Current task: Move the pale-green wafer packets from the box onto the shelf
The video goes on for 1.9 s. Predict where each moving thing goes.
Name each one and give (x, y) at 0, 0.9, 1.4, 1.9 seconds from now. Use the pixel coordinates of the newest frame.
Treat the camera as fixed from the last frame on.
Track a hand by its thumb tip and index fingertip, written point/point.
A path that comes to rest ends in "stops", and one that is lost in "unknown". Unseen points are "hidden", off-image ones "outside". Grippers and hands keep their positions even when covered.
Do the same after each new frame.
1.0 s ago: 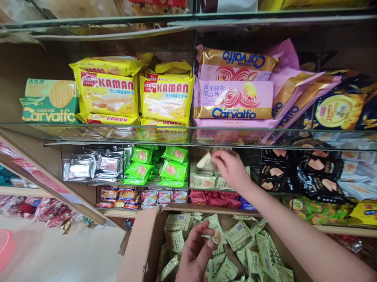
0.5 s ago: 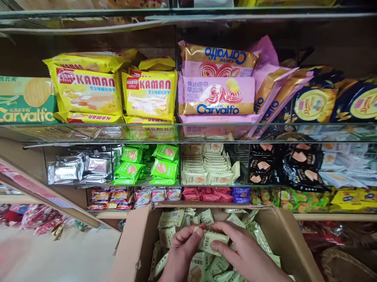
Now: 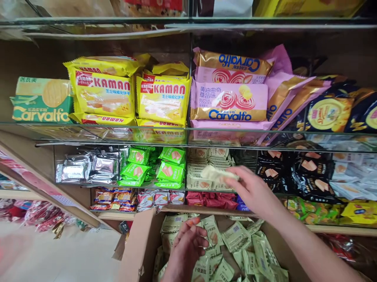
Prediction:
pale-green wafer packet: (219, 175) (198, 155) stops
left hand: (196, 226)/(199, 222) (220, 267)/(219, 263) unknown
right hand: (226, 179)/(221, 174) (202, 154)/(205, 154) unknown

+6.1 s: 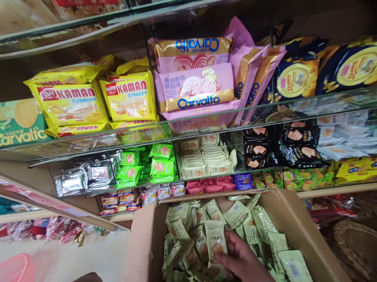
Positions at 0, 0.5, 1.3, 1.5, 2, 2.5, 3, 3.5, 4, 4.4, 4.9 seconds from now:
pale-green wafer packet: (216, 242) (217, 222) (210, 141) stops
pale-green wafer packet: hidden hidden (211, 213) (211, 213) (211, 213) (211, 213) (211, 213) (210, 210) (222, 215) (221, 218) (220, 214)
right hand: (216, 248)/(214, 234) (223, 234)/(216, 223) (212, 133)/(209, 125) (211, 140)/(210, 135) (209, 141)/(209, 138) (209, 152)/(205, 149) (221, 238)/(207, 216) (203, 218)/(205, 219) (231, 213)/(233, 215) (226, 222)/(225, 217) (228, 213)/(227, 208)

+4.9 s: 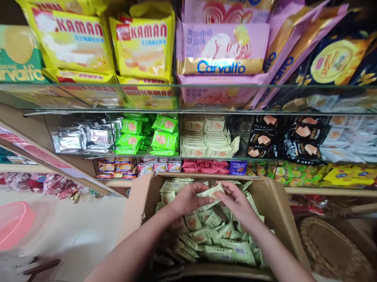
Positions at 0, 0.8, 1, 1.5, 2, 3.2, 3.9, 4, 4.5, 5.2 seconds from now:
pale-green wafer packet: (211, 193) (217, 149) (198, 127) (192, 129) hidden (192, 129) stops
pale-green wafer packet: hidden hidden hidden hidden hidden hidden (205, 190) (206, 190) (209, 195) (213, 128)
left hand: (215, 203)/(212, 197) (202, 181)/(203, 184) (206, 186)/(205, 187) (211, 193)/(209, 196) (212, 199)/(209, 200) (206, 220)/(212, 220) (205, 187)/(202, 179) (203, 184)/(203, 180) (206, 191)/(205, 186) (204, 191)/(203, 183)
right hand: (218, 194)/(218, 190) (221, 153)/(223, 147) (204, 128)/(205, 125) (195, 127)/(195, 125) unknown

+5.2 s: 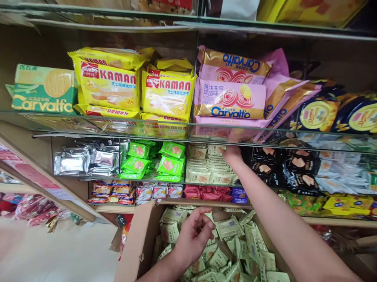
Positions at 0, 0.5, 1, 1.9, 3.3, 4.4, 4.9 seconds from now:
pale-green wafer packet: (217, 151) (214, 152) (214, 152) (214, 152) (212, 153) (200, 151) (213, 179)
left hand: (213, 222)/(211, 212) (215, 224)/(213, 217) (216, 232)/(218, 229) (222, 242)/(223, 239) (218, 248)/(223, 247) (216, 249)/(222, 247) (208, 218)/(203, 195)
right hand: (222, 151)/(224, 146) (219, 153)/(218, 144) (219, 154)/(216, 147) (215, 149)/(216, 145) (210, 152)/(208, 146) (201, 154)/(198, 147) (214, 175)/(213, 167)

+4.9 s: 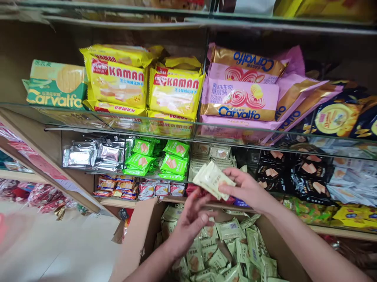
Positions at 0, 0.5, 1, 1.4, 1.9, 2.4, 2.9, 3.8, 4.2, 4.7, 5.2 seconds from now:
pale-green wafer packet: (217, 181) (227, 169) (202, 154) (201, 155) (220, 217) (220, 223) (217, 223) (204, 152) stops
pale-green wafer packet: (202, 177) (201, 206) (205, 217) (204, 218) (192, 209) (194, 215) (190, 216) (196, 222) (197, 223) (199, 223) (197, 220)
left hand: (210, 220)/(206, 196) (197, 204)/(198, 196) (203, 212)/(206, 207) (202, 209)/(204, 208) (204, 210)/(202, 198) (207, 209)/(206, 213) (202, 209)/(204, 213) (207, 213)/(210, 217) (210, 216)/(212, 219) (209, 217)/(211, 219) (201, 209)/(203, 206)
right hand: (218, 176)/(217, 169) (228, 174)/(228, 168) (205, 152)/(202, 149) (203, 154)/(201, 149) (227, 218)/(224, 209) (232, 218)/(233, 213) (224, 228)/(221, 215) (206, 149)/(206, 143) (220, 162)/(219, 153) (219, 158)/(216, 147) (221, 166)/(219, 161)

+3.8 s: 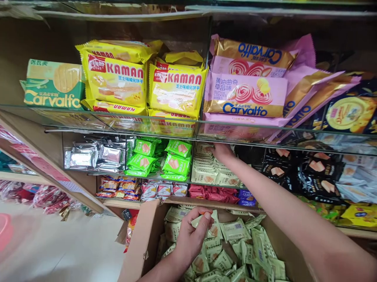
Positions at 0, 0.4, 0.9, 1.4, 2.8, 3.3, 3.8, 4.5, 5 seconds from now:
pale-green wafer packet: (206, 150) (205, 149) (205, 149) (205, 149) (205, 149) (205, 149) (205, 149) (204, 150) (222, 223)
pale-green wafer packet: (200, 222) (201, 224) (203, 223) (201, 220) (231, 216) (222, 210) (207, 224) (203, 230) (198, 211)
left hand: (212, 213)/(214, 217) (214, 216)/(217, 219) (213, 217)/(216, 219) (205, 208)/(207, 205) (228, 224)/(226, 214) (218, 219)/(210, 210) (215, 224)/(213, 215) (214, 236)/(214, 221) (212, 223)/(210, 202)
right hand: (209, 147)/(208, 141) (223, 160)/(222, 151) (222, 155)/(218, 145) (225, 164)/(223, 159) (248, 219)/(244, 209) (235, 209)/(234, 213) (221, 189)/(218, 189) (211, 149)/(210, 150) (235, 219)/(232, 216)

